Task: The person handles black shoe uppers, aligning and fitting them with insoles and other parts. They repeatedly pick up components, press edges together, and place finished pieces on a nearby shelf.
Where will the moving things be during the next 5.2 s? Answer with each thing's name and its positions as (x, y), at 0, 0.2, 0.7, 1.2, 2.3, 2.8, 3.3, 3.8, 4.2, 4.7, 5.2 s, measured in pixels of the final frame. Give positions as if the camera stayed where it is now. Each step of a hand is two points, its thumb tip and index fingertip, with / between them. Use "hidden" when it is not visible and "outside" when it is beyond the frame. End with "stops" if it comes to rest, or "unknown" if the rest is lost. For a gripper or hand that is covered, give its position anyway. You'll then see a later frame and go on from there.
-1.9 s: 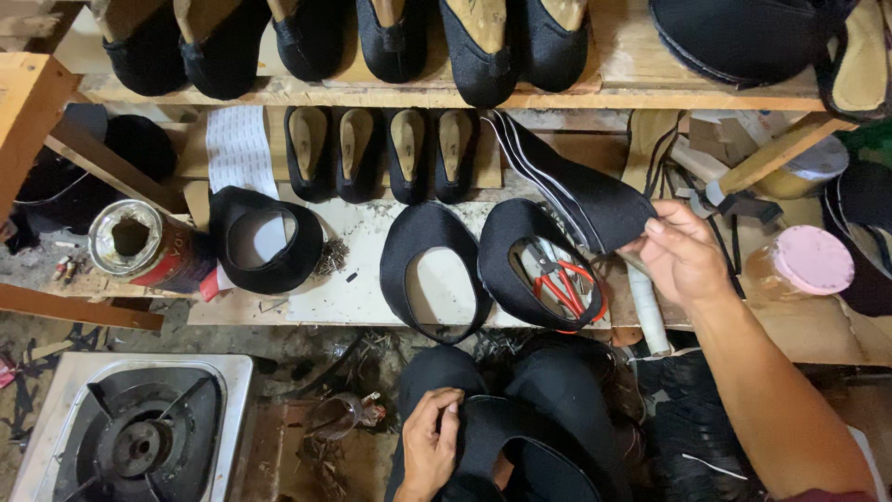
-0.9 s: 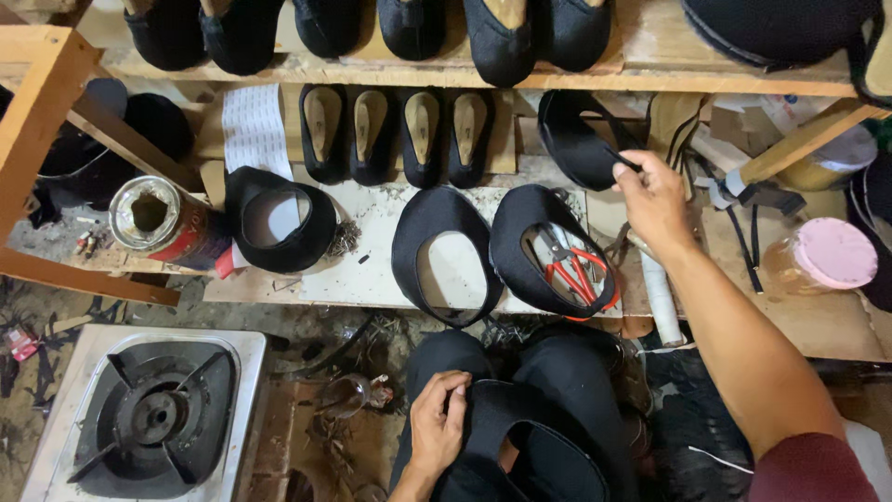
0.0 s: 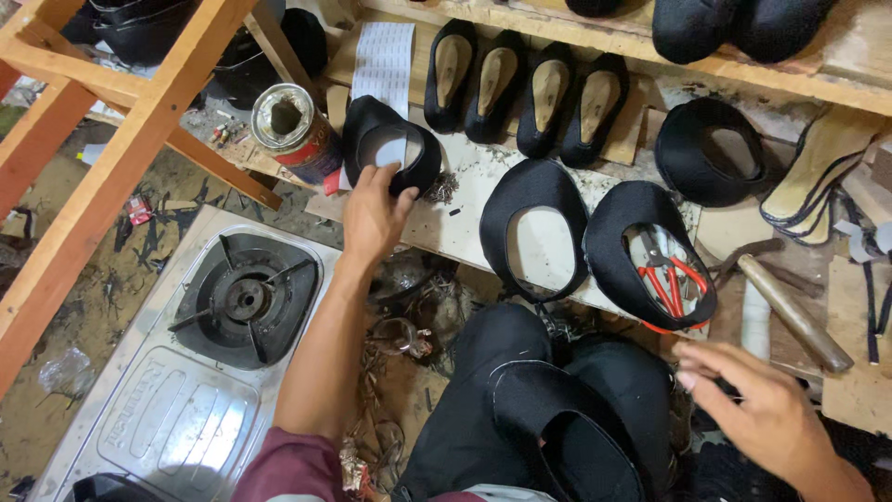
black shoe upper: (392, 146) (409, 137) (414, 124) (610, 381) (649, 414) (429, 162) (402, 192) stops
stack of white-edged black shoe uppers: (564, 430) (564, 430) (564, 430) (564, 430) (564, 430) (564, 430) (568, 453) (555, 403) (523, 363) (587, 422) (604, 404)
left hand: (413, 191)/(398, 165) (408, 212)/(400, 200) (406, 240)/(408, 227) (504, 435)/(531, 426) (516, 473)/(530, 457) (409, 261)/(400, 255) (423, 294)/(413, 264) (490, 371)/(540, 377) (461, 341)/(516, 337) (488, 379)/(541, 358) (510, 401)/(531, 355)
right hand: (685, 382)/(683, 347) (681, 411)/(683, 378) (669, 438)/(667, 403) (687, 389)/(687, 342) (751, 391)/(726, 347) (700, 434)/(682, 397) outside outside/(598, 485) outside (662, 483)/(647, 489) (699, 474)/(682, 489)

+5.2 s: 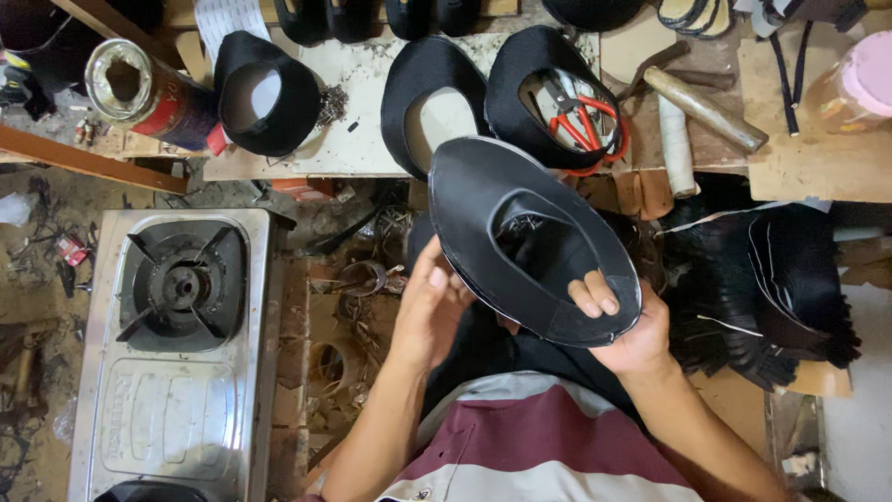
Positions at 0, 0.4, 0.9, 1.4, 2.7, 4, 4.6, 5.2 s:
stack of white-edged black shoe uppers: (532, 241) (524, 238) (533, 280) (556, 299) (516, 327) (502, 355) stops
nested bundle of black shoe uppers: outside outside outside outside outside (625, 275) (530, 274) (518, 276)
left hand: (438, 267)/(456, 223) (450, 276)/(475, 238) (474, 309)/(485, 279) (492, 308)/(504, 290) (533, 322)/(546, 296) (501, 246)/(535, 240) (481, 240)/(507, 238) (466, 274)/(503, 251)
right hand: (637, 275)/(624, 294) (605, 285)/(586, 263) (534, 380)/(541, 339) (561, 360)/(564, 354) outside (772, 303)/(731, 275) (559, 373)/(586, 318) (570, 370)/(550, 348)

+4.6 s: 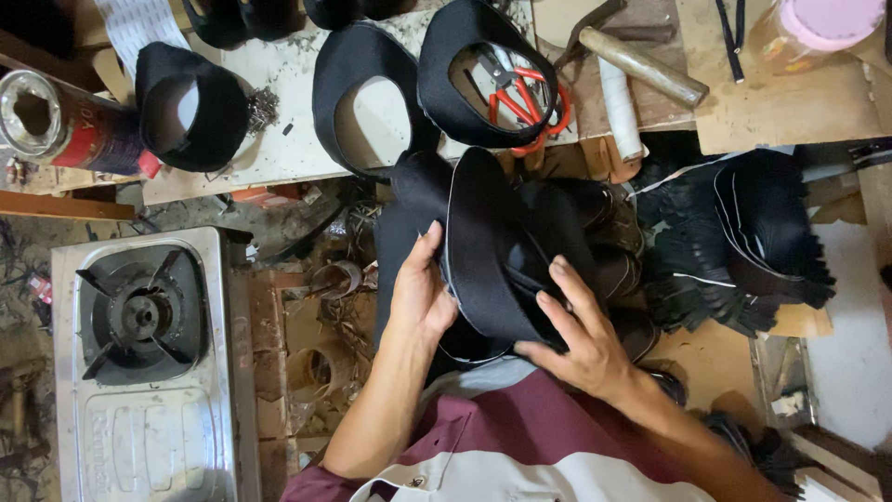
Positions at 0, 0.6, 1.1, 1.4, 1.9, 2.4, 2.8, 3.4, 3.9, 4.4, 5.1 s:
nested bundle of black shoe uppers: (495, 251) (479, 255) (481, 259) (485, 262) (505, 264) (509, 264) (514, 261) (512, 257) (509, 263) (511, 261) (518, 265)
left hand: (433, 224)/(461, 218) (414, 261)/(454, 232) (392, 226)/(427, 208) (426, 241)/(426, 212) (447, 241)/(428, 223) (446, 239)/(441, 244) (442, 238)/(439, 238) (438, 238)/(432, 245) (441, 252)/(435, 257) (424, 232)/(438, 217) (453, 256)/(468, 237)
right hand: (524, 349)/(542, 291) (535, 344)/(511, 325) (557, 342)/(533, 332) (566, 345)/(519, 337) (576, 336)/(538, 326) (578, 336)/(565, 305) (587, 328)/(573, 302) (586, 331)/(569, 306) (589, 342)/(578, 315) (590, 343)/(579, 315) (601, 346)/(584, 318)

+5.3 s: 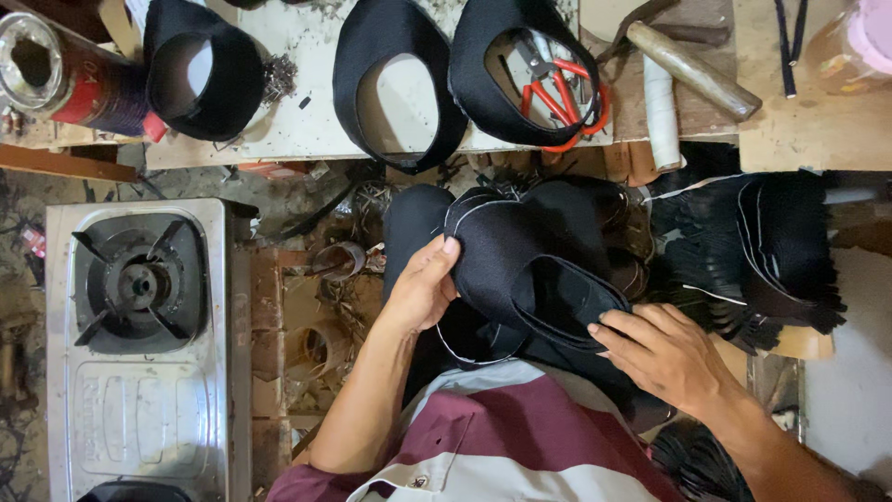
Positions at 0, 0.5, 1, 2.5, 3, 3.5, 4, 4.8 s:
stack of white-edged black shoe uppers: (478, 337) (478, 337) (478, 337) (478, 337) (478, 337) (478, 337) (484, 288) (538, 265)
nested bundle of black shoe uppers: (535, 272) (827, 158) outside outside outside outside outside hidden
left hand: (453, 242)/(479, 236) (421, 255)/(447, 237) (415, 268)/(434, 245) (397, 265)/(407, 247) (399, 265)/(409, 248) (394, 281)/(396, 262) (480, 370)/(483, 344) (489, 319)/(498, 296)
right hand: (611, 355)/(594, 328) (788, 318)/(816, 306) outside outside outside outside outside (853, 367)/(869, 379)

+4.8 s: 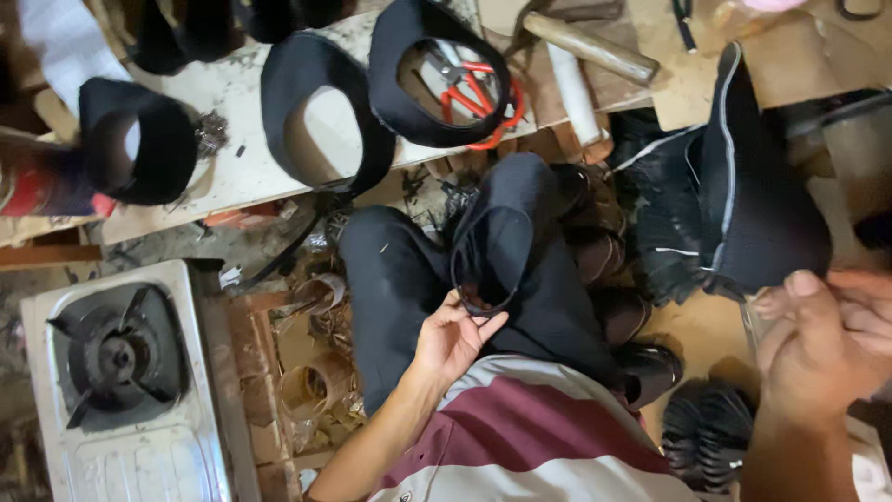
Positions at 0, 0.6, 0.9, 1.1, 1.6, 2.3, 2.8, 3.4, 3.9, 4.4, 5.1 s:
black shoe upper: (137, 142) (137, 142) (137, 142) (137, 142) (137, 142) (137, 142) (137, 142) (137, 142) (137, 142) (231, 128) (135, 119)
stack of white-edged black shoe uppers: (495, 251) (519, 250) (556, 269) (558, 269) (538, 298) (579, 243) outside outside hidden hidden hidden
left hand: (463, 313)/(467, 290) (475, 301)/(496, 288) (532, 328)/(548, 312) (532, 332)/(556, 313) (503, 287)/(508, 258) (496, 311)/(506, 276) (439, 263)/(441, 243) (424, 254)/(427, 239) (151, 181)/(108, 156) (262, 248)/(246, 242) (179, 196)/(155, 182)
right hand: (800, 284)/(818, 292) (692, 341)/(712, 336) (588, 359)/(599, 340) (585, 367)/(601, 337) (598, 392)/(563, 361) (586, 339)/(593, 324) (556, 157)/(582, 114) outside (429, 222)/(413, 196) (441, 245)/(428, 213) (464, 274)/(460, 246)

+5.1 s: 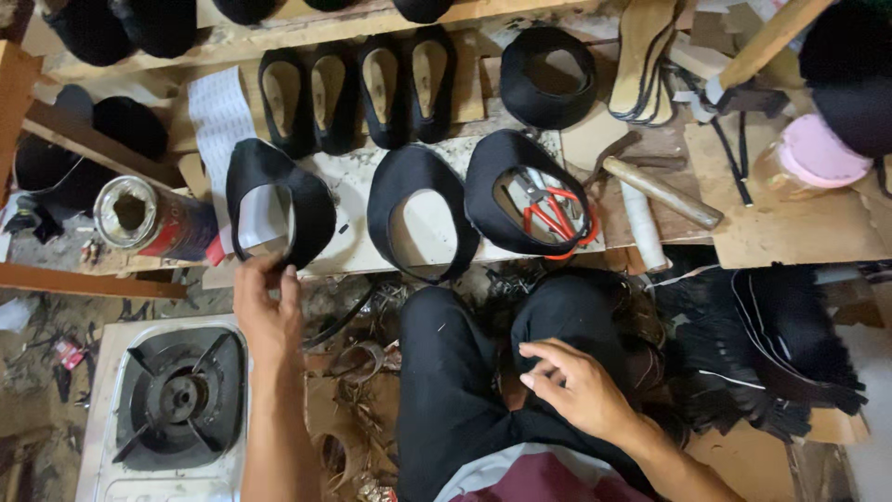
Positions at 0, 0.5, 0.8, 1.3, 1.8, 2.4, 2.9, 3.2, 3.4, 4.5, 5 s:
thick stack of black shoe uppers: outside outside outside outside (533, 324) (508, 335) (501, 337) (500, 339) (488, 343) (726, 39) hidden
left hand: (292, 271)/(278, 257) (421, 354)/(418, 340) (439, 353)/(437, 337) (441, 351)/(442, 339) (467, 343)/(508, 317) (437, 341)/(475, 320) (404, 322)/(467, 309) (428, 334)/(467, 316) (434, 338)/(452, 322) (455, 356)/(460, 329) (469, 358)/(474, 339)
right hand: (526, 380)/(523, 352) (648, 231)/(655, 195) outside (689, 115)/(696, 84) (594, 403)/(581, 388) (580, 415)/(565, 395) (569, 419)/(565, 397) (564, 420)/(557, 399) (557, 422)/(550, 402) (722, 152)/(748, 124) unknown

